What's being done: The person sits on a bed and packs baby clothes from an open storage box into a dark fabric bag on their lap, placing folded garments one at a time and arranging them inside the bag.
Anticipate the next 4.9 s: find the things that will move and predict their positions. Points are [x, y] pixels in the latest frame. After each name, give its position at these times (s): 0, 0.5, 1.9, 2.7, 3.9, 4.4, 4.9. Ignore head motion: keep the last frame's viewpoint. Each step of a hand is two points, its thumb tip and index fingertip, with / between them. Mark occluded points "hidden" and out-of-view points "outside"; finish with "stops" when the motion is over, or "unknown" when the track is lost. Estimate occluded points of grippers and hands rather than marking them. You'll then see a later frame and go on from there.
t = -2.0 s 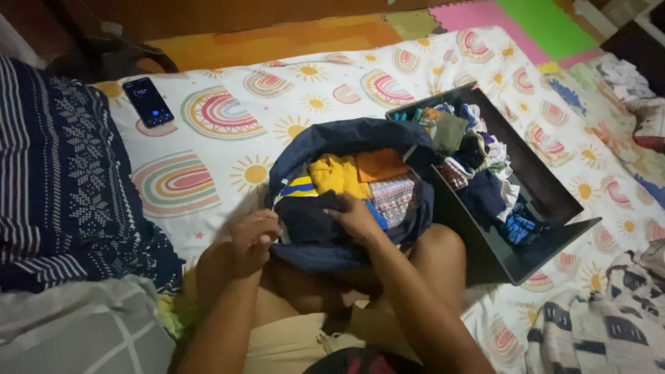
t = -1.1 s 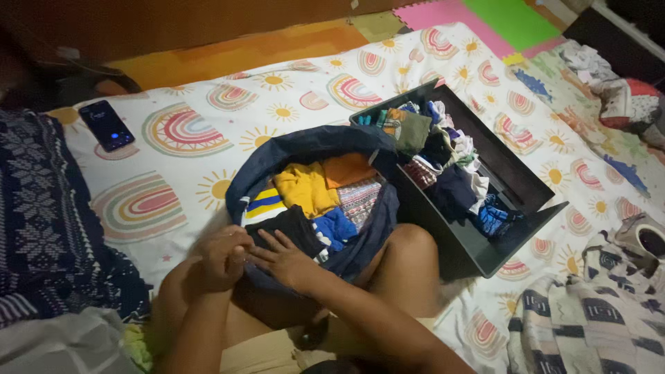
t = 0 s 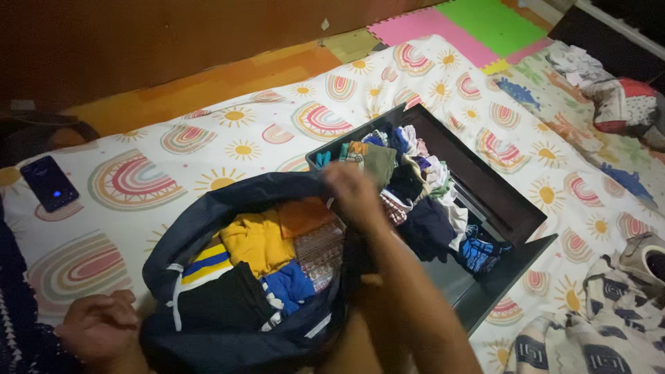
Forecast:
olive garment with orange print: [372, 161] [369, 159] [293, 328] [245, 307] [284, 278] stops
left hand: [57, 333]/[111, 308] [98, 298]/[118, 300] [258, 354]/[249, 288] [229, 306]/[229, 287] [294, 311]/[306, 283] [293, 321]/[309, 287] [294, 320]/[310, 287]
right hand: [329, 181]/[326, 175] [361, 176]/[359, 160] [311, 298]/[294, 290] outside/[240, 346] [326, 330]/[314, 318] stops

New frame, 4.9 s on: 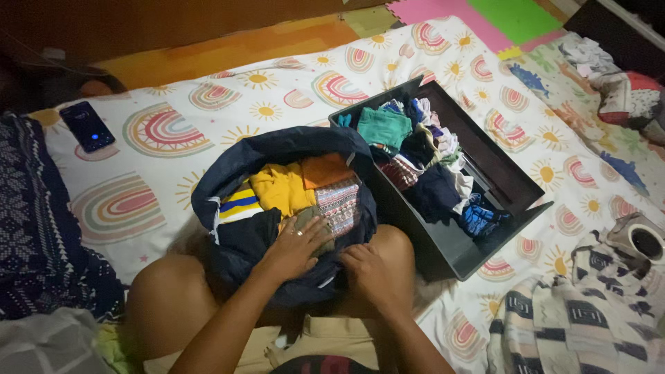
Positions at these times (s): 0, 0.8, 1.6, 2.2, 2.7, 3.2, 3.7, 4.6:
olive garment with orange print: [309, 229] [308, 230] [313, 247] [300, 227] [300, 230] [303, 230] stops
left hand: [315, 263]/[332, 234] [314, 264]/[330, 235] [351, 271]/[357, 236] [290, 251]/[291, 227] [279, 248]/[279, 221] [278, 245]/[280, 220] [260, 227]/[260, 215] [260, 224]/[260, 213]
right hand: [348, 267]/[338, 255] [345, 266]/[336, 256] [270, 247]/[267, 225] [315, 230]/[307, 210] [315, 234]/[316, 215] [317, 230]/[320, 214] [364, 170]/[365, 171] [370, 136]/[375, 131]

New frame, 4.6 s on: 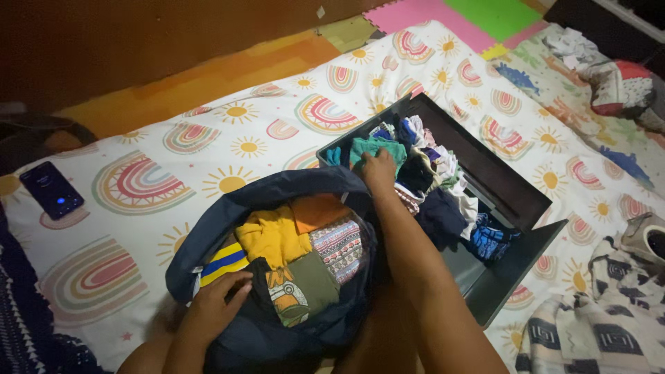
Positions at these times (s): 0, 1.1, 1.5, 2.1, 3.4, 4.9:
teal folded garment: [376, 155] [368, 215] [337, 228] [346, 258] [345, 247] [362, 247]
left hand: [248, 289]/[248, 275] [247, 289]/[247, 276] [246, 290]/[246, 277] [262, 295]/[258, 278] [368, 277]/[369, 253] [361, 293]/[366, 253]
right hand: [361, 164]/[365, 158] [396, 206]/[390, 205] [359, 253]/[353, 234] [365, 293]/[386, 263] [401, 276]/[398, 273] [475, 239]/[483, 240]

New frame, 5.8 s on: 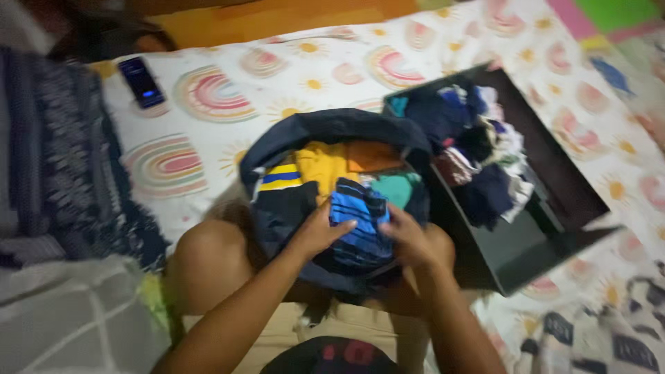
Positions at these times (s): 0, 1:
blue and black patterned garment: [359, 218] [277, 173]
left hand: [355, 223]/[347, 195] [238, 154]/[236, 138]
right hand: [384, 223]/[380, 209] [282, 199]/[285, 183]

